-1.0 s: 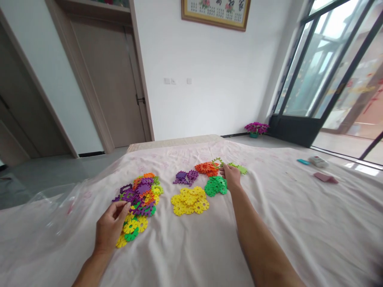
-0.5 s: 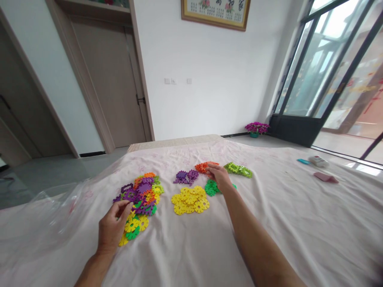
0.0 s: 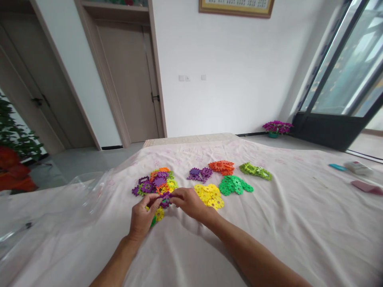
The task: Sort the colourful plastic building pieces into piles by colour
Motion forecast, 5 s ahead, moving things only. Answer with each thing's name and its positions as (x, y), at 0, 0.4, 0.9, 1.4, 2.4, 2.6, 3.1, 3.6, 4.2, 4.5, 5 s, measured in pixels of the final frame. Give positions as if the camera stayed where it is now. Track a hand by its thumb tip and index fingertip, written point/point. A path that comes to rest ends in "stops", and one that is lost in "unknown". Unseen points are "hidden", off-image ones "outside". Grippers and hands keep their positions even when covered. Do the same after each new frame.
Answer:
purple toothed ring piece: (165, 199) (190, 177) (206, 172) (205, 173) hidden hidden hidden hidden hidden hidden hidden
purple toothed frame piece: (164, 201) (164, 201) (164, 201) (166, 202) (196, 170) (198, 169) (198, 169) hidden hidden hidden hidden
orange toothed frame piece: (163, 189) (163, 189) (163, 189) (163, 189) (163, 189) (163, 189) (167, 192) (195, 167) (218, 162) stops
left hand: (160, 198)/(158, 198) (144, 193)/(146, 191) (140, 193)/(142, 191) (141, 197)/(143, 193) stops
right hand: (171, 200)/(168, 201) (194, 178)/(195, 183) (209, 173)/(207, 169) (168, 207)/(165, 197) (197, 171)/(194, 172) (192, 178)/(188, 175) (171, 199)/(169, 198) (197, 173)/(194, 172) (223, 167)/(219, 163) (191, 181)/(188, 181) (167, 206)/(169, 204)

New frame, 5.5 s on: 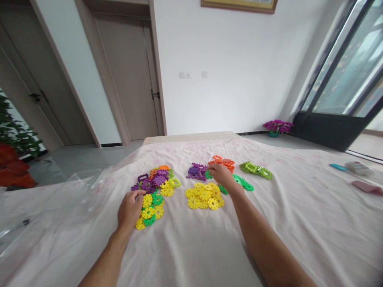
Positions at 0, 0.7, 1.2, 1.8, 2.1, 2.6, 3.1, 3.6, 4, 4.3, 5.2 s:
pile of purple pieces: (197, 171) (197, 171) (197, 171) (191, 166) stops
pile of yellow discs: (204, 196) (204, 196) (204, 196) (204, 196) (204, 196) (204, 196) (202, 195) (199, 186) (206, 188) stops
right hand: (211, 171)/(206, 172) (222, 169)/(225, 175) (218, 172)/(216, 167) (200, 172)/(199, 167) (218, 180)/(215, 172) (222, 179)/(220, 175) (194, 212)/(188, 194) (195, 194)/(190, 184) (243, 171)/(252, 160) (242, 169)/(252, 161) (181, 190)/(177, 182)

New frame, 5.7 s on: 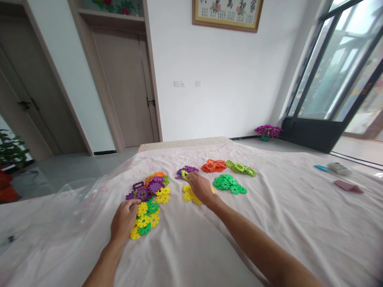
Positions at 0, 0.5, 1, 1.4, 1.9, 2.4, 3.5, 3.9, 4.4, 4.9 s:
yellow snowflake disc: hidden hidden hidden (163, 194) (163, 194) (164, 193) (194, 184) hidden hidden hidden
yellow snowflake disc: hidden hidden hidden hidden hidden hidden (164, 192) (164, 192) (167, 192) (187, 182)
right hand: (188, 180)/(187, 180) (237, 170)/(234, 171) (237, 166)/(234, 168) (239, 168)/(236, 164) (174, 200)/(168, 198) (163, 201)/(168, 197) (192, 178)/(190, 180) (168, 194)/(168, 186) (169, 192)/(169, 191) (191, 179)/(186, 178)

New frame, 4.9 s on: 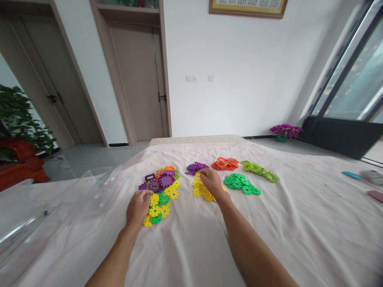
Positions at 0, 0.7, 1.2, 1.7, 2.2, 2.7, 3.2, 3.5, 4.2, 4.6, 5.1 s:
yellow snowflake disc: (170, 191) (170, 191) (169, 191) (170, 193) (184, 184) (195, 182) hidden hidden hidden hidden hidden
green snowflake disc: hidden hidden (163, 200) (163, 200) (163, 200) (163, 200) (163, 200) (166, 199) (236, 177) hidden hidden
right hand: (203, 175)/(197, 174) (177, 192)/(174, 187) (172, 196)/(170, 187) (171, 198)/(171, 190) (186, 183)/(183, 182) (191, 180)/(188, 182) (162, 205)/(162, 197) (167, 199)/(166, 197) (241, 169)/(240, 166) (189, 185)/(186, 184) (161, 222)/(162, 197)

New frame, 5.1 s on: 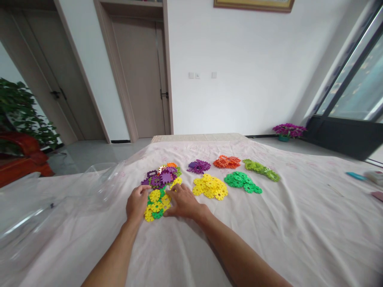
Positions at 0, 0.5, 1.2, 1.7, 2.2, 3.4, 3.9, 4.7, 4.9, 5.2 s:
yellow snowflake disc: (166, 206) (164, 202) (169, 196) (207, 180) hidden hidden hidden hidden hidden hidden
yellow snowflake disc: (156, 206) (156, 206) (156, 206) (156, 206) (170, 202) (206, 180) hidden hidden hidden hidden
green snowflake disc: (157, 214) (157, 214) (157, 214) (157, 214) (170, 210) (170, 208) (170, 208) (197, 179) (219, 174) (232, 178)
yellow snowflake disc: hidden (148, 217) (148, 217) (148, 217) (162, 212) (159, 213) stops
yellow snowflake disc: (155, 195) (155, 195) (155, 195) (155, 195) (164, 194) stops
left hand: (145, 191)/(149, 188) (145, 191)/(150, 188) (145, 191)/(150, 188) (145, 191)/(147, 186) (158, 187)/(151, 177) (145, 193)/(148, 187) stops
right hand: (163, 217)/(164, 193) (167, 205)/(167, 199) (171, 197)/(172, 193) (211, 173)/(209, 170) (185, 194)/(181, 189) (212, 174)/(208, 173) (173, 207)/(172, 197) (199, 176)/(196, 177) (222, 171)/(218, 172) (236, 167)/(235, 165)

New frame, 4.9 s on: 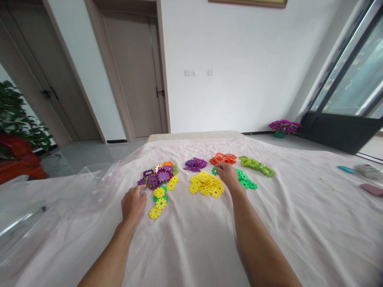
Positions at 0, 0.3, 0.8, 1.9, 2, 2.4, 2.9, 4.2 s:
green snowflake disc: (215, 171) (229, 175) hidden hidden hidden hidden hidden hidden
yellow snowflake disc: (161, 204) (161, 204) (161, 203) (188, 177) (196, 175) (199, 178) hidden hidden
yellow snowflake disc: hidden hidden hidden (171, 186) (171, 186) (171, 186) (170, 184) (204, 169)
right hand: (218, 169)/(215, 170) (232, 164)/(231, 161) (166, 201)/(167, 194) (190, 172)/(186, 173) (201, 170)/(196, 172) (202, 170)/(197, 171) (164, 195)/(161, 186) (207, 166)/(204, 165)

